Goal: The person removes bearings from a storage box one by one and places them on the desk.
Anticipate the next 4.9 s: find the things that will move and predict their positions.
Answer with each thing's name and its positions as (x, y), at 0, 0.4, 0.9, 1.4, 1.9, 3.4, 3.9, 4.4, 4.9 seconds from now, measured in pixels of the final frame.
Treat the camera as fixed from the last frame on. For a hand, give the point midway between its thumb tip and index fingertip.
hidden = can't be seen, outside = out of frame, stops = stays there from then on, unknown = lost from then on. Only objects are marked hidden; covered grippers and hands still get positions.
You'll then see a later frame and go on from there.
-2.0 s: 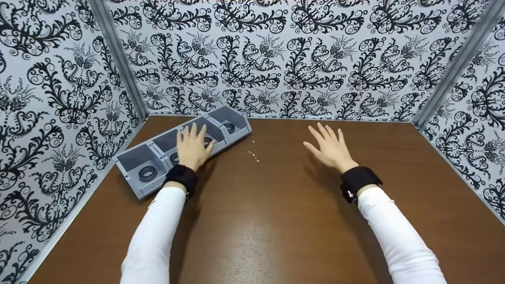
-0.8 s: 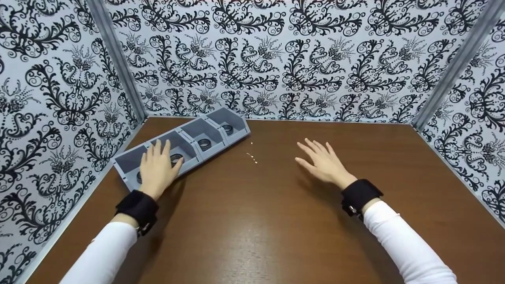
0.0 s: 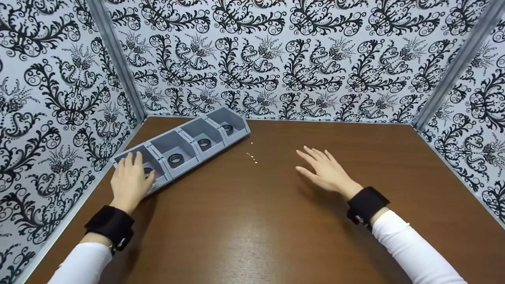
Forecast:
left hand: (146, 164) (131, 168) (125, 180) (125, 181) (126, 180) (127, 182) (126, 181) stops

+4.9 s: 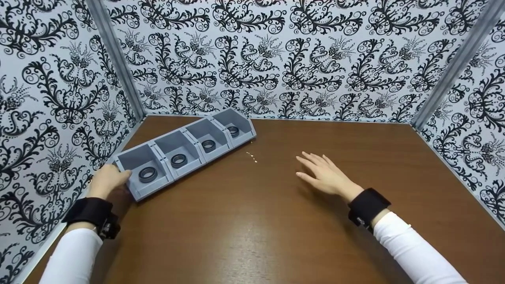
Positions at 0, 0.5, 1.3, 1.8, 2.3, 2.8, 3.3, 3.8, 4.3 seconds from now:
gray four-compartment storage box: (187, 153) (192, 155) (205, 156) (213, 158) (221, 161) (229, 164) (234, 166) (240, 168) (246, 170)
black ring bearing: (233, 132) (240, 135) (252, 140) (260, 143) (271, 149) (279, 154) (286, 158) (291, 162) (298, 166)
left hand: (124, 177) (130, 179) (141, 177) (149, 178) (156, 177) (162, 178) (166, 178) (171, 177) (176, 177)
right hand: (299, 168) (299, 167) (301, 165) (304, 163) (305, 162) (307, 158) (311, 155) (314, 156) (317, 157)

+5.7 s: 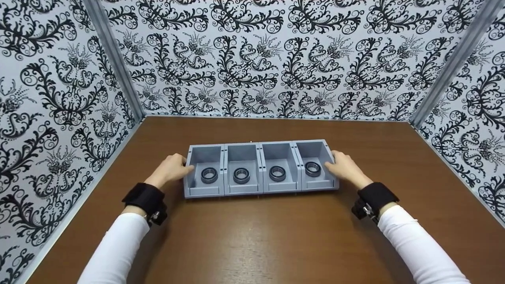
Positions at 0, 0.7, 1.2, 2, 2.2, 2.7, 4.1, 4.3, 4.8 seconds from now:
gray four-compartment storage box: (260, 169) (267, 167) (270, 165) (272, 164) stops
black ring bearing: (312, 169) (319, 169) (322, 168) stops
left hand: (191, 172) (199, 167) (202, 165) (206, 163) (207, 162) (207, 161) (209, 155) stops
right hand: (329, 162) (336, 162) (339, 162) stops

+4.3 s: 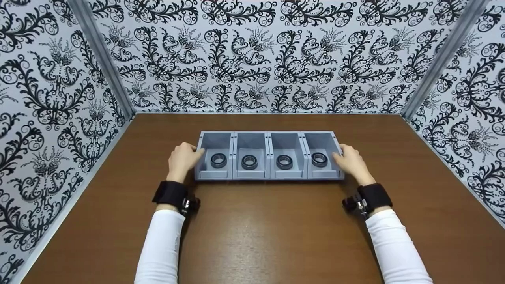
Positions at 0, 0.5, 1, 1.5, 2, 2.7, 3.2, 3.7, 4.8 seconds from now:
right hand: (336, 153) (336, 153) (337, 155) (338, 152) (329, 149) (321, 152) (317, 155) (316, 158) (315, 160)

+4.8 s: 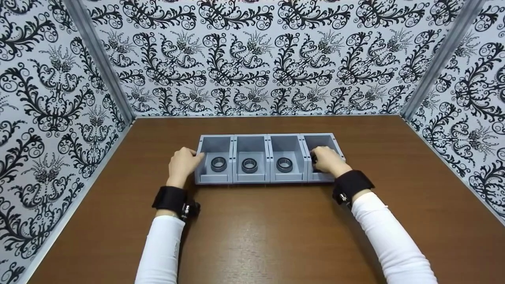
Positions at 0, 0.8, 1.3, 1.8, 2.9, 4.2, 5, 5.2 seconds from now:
black ring bearing: (317, 159) (316, 159) (316, 159) (317, 158) (317, 155) (318, 150) stops
right hand: (315, 163) (314, 163) (314, 164) (315, 164) (315, 158) (314, 154) stops

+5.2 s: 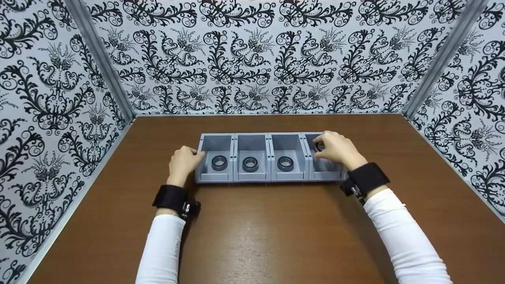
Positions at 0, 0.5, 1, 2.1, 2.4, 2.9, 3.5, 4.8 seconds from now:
black ring bearing: (321, 147) (321, 144) (322, 144) (324, 146) (325, 147) (326, 150) (328, 154) (332, 164)
right hand: (316, 150) (318, 148) (318, 147) (319, 149) (320, 150) (322, 152) (324, 156) (327, 165)

